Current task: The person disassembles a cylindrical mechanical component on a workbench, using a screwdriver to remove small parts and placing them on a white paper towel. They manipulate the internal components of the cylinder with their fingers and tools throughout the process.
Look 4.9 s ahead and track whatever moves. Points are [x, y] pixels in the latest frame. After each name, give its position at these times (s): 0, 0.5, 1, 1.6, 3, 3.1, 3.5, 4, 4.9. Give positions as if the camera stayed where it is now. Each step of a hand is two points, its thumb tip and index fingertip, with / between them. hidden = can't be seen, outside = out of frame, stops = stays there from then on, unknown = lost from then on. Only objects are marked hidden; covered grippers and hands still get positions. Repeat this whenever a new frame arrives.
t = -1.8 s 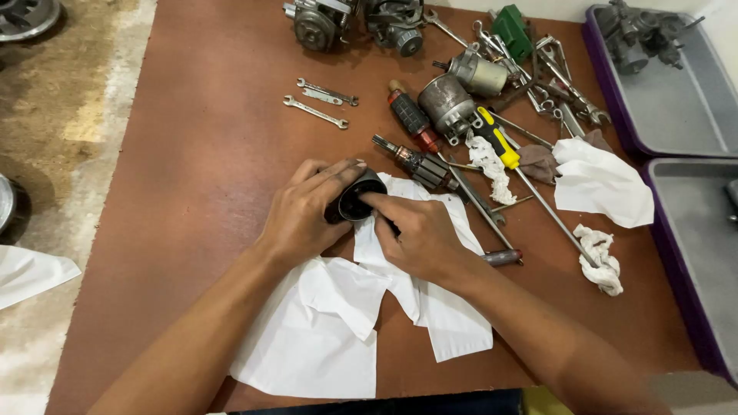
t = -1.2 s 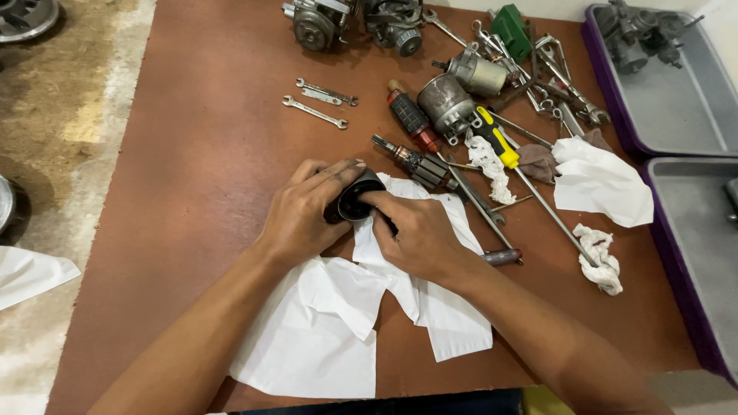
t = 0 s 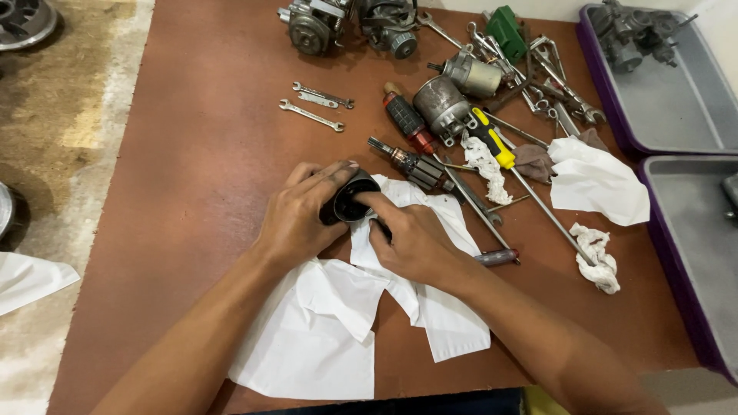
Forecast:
black tweezers: [384, 231] [385, 230] [413, 225] [458, 222] [458, 239] [460, 241] [464, 245] [469, 246] [373, 211]
left hand: [343, 221]/[355, 170] [346, 220]/[355, 171] [345, 219]/[353, 169] [343, 216]/[348, 165] [344, 218]/[341, 172] stops
right hand: [375, 223]/[353, 198] [372, 224]/[354, 194] [395, 214]/[378, 192] [443, 215]/[432, 209] [441, 244]/[447, 233] [446, 248]/[447, 236] [452, 244]/[447, 237] [453, 241]/[453, 236] [349, 193]/[351, 192]

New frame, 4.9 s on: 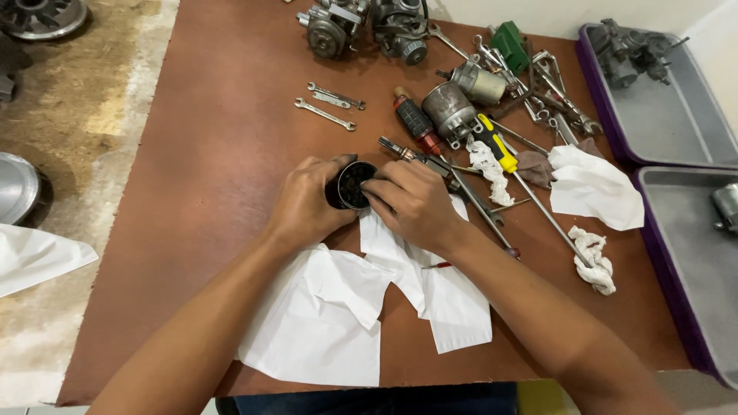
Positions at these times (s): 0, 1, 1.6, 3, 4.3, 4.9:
black tweezers: [385, 205] [386, 188] [387, 187] [387, 184] hidden hidden
right hand: [363, 187]/[365, 186] [355, 175]/[366, 161] [357, 176]/[365, 162] [362, 174]/[361, 163] [370, 182]/[377, 196] [365, 186]/[375, 193]

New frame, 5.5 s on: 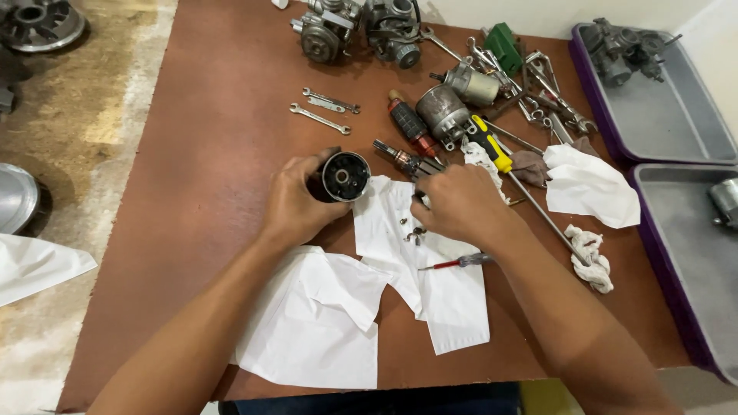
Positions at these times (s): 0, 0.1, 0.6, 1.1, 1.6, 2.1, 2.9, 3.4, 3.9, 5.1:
cylindrical metal motor housing: [341, 178] [338, 168] [315, 144] [323, 153] [335, 162] [342, 182] [343, 187] [342, 187] [345, 187] [341, 168]
black tweezers: [421, 198] [415, 195] [413, 182] [410, 167] [408, 152] [392, 184] hidden hidden hidden [400, 172]
left hand: [349, 205]/[335, 155] [346, 196]/[324, 150] [336, 177]/[305, 128] [338, 183]/[311, 134] [345, 192]/[322, 138] [357, 213]/[347, 159] [358, 221]/[347, 177] [355, 219]/[342, 181] [356, 218]/[343, 184] [358, 209]/[341, 157]
right hand: [421, 206]/[433, 199] [413, 202]/[419, 194] [386, 162]/[377, 150] [384, 168]/[376, 168] [399, 166]/[396, 145] [364, 183]/[361, 175] [359, 188]/[357, 182] [356, 187]/[351, 182] [357, 186]/[355, 169] [387, 179]/[380, 168]

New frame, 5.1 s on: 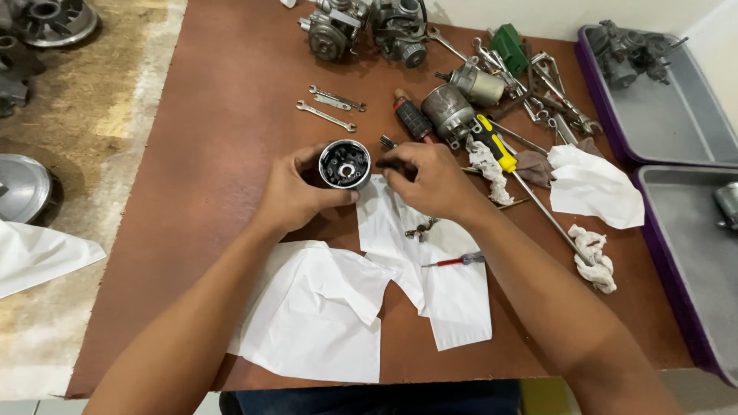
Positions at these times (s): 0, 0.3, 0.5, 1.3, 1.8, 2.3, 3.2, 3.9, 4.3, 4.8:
cylindrical metal motor housing: [344, 165] [331, 151] [329, 148] [329, 148] [348, 164] [346, 159] [352, 176] [353, 179] stops
black tweezers: [402, 169] [386, 172] [373, 168] hidden hidden [443, 174] [463, 216] [465, 219] [449, 230] [453, 230]
left hand: [361, 205]/[344, 154] [351, 186]/[330, 139] [349, 180]/[330, 138] [346, 176]/[328, 141] [353, 190]/[339, 129] [361, 194]/[336, 139] [364, 208]/[350, 152] [365, 209]/[353, 158] [365, 213]/[353, 164] [363, 222]/[349, 152]
right hand: [389, 176]/[382, 165] [377, 181]/[370, 173] [364, 184]/[359, 179] [352, 166]/[344, 155] [357, 169]/[346, 162] [422, 183]/[418, 173] [450, 218]/[435, 208] [456, 226]/[446, 223] [434, 234]/[429, 224] [428, 235]/[425, 224]

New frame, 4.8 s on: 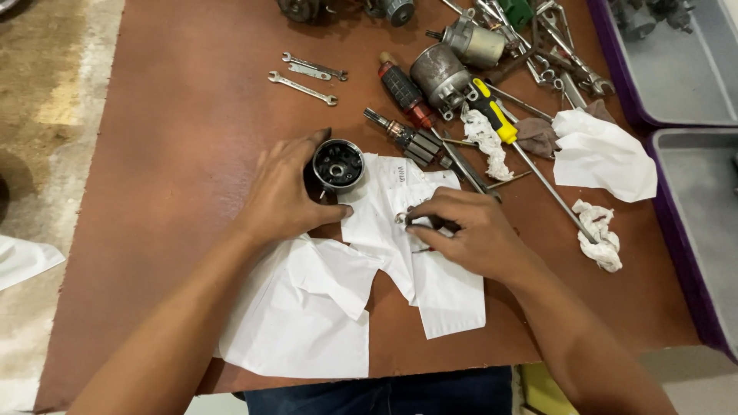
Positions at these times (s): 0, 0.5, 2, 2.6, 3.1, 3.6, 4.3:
cylindrical metal motor housing: [337, 166] [339, 167] [331, 174] [336, 175] [360, 175] [382, 188] [362, 190]
black tweezers: [441, 224] [428, 229] [346, 167] [359, 155] hidden hidden [419, 192]
small carbon brush with copper wire: [402, 219] [373, 235] stops
left hand: [345, 213]/[327, 135] [342, 226]/[327, 133] [337, 212]/[325, 144] [340, 208]/[317, 130] [374, 179]/[363, 145] [390, 177]/[362, 189] [349, 181]/[371, 153]
right hand: [414, 229]/[410, 218] [419, 230]/[399, 225] [335, 165]/[335, 166] [343, 172]/[336, 158] [380, 163]/[372, 158] [393, 180]/[380, 177] [392, 190]/[381, 175]

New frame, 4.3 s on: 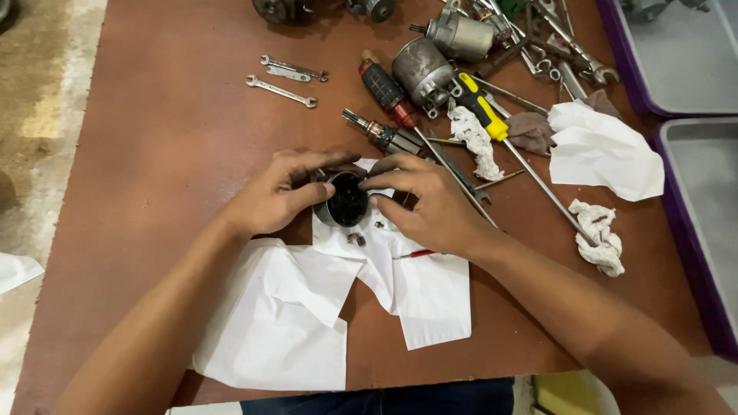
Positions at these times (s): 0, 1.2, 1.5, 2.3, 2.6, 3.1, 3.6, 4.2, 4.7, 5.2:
black tweezers: [401, 198] [382, 198] [380, 203] [379, 202] [392, 205] [415, 210] hidden hidden hidden hidden
small carbon brush with copper wire: [356, 240] [356, 240] [356, 240] [356, 240] [356, 240] [356, 240] [358, 241] [358, 238] [389, 215] [382, 205]
left hand: [329, 190]/[352, 159] [352, 207]/[360, 175] [352, 206]/[354, 195] [354, 205]/[354, 194] [353, 202]/[353, 195] [350, 199]/[347, 204] [344, 196]/[360, 185] [347, 196]/[345, 205] [347, 194]/[338, 209] [346, 196]/[335, 211]
right hand: [373, 198]/[361, 183] [372, 194]/[361, 200] [364, 200]/[363, 206] [368, 205]/[368, 210] [372, 202]/[369, 205] [402, 195]/[394, 197] [374, 239]/[369, 237] [372, 243]/[368, 243] [389, 226]/[390, 218] [383, 209]/[382, 207]

